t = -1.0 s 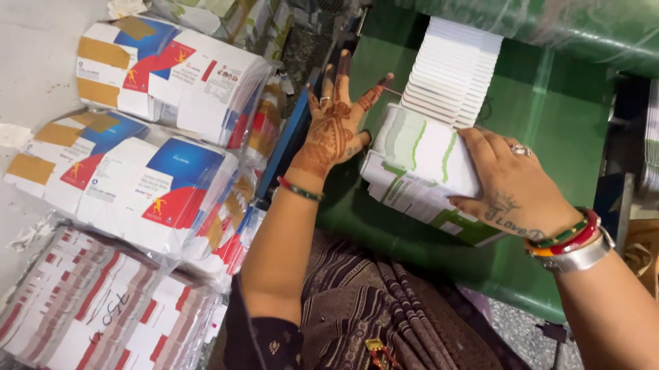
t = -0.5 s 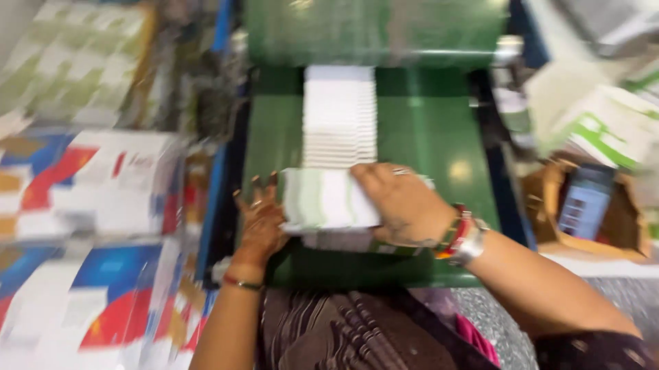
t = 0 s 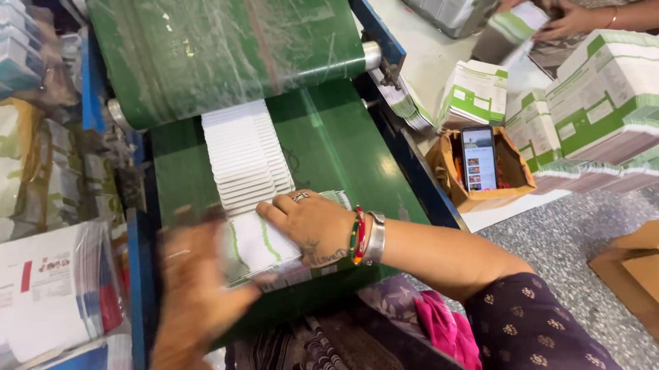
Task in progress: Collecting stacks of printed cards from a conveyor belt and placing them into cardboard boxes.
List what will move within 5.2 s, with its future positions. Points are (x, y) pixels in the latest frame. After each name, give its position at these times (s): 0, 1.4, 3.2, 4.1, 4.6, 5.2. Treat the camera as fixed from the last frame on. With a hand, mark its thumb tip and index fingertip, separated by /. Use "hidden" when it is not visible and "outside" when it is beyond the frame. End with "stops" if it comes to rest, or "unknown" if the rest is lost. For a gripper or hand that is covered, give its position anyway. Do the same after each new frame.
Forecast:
stack of green and white printed cards: (280, 242) (273, 263) (447, 94) (403, 112) stops
left hand: (262, 271)/(220, 212) (161, 342)/(194, 301) (292, 356)/(289, 339) (272, 361)/(271, 345) outside/(281, 353) outside/(313, 333)
right hand: (299, 274)/(262, 204) (361, 292)/(323, 199) (467, 123)/(454, 123) unknown

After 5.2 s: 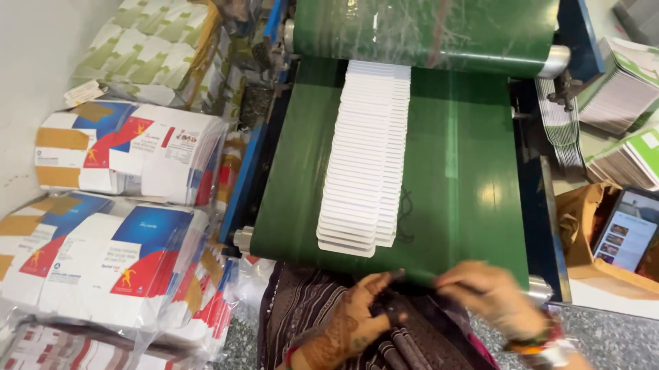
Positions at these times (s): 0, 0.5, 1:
left hand: (398, 311)/(397, 274) (430, 334)/(437, 325) (427, 275)/(431, 268)
right hand: (451, 290)/(446, 282) (466, 330)/(464, 328) (503, 315)/(481, 314)

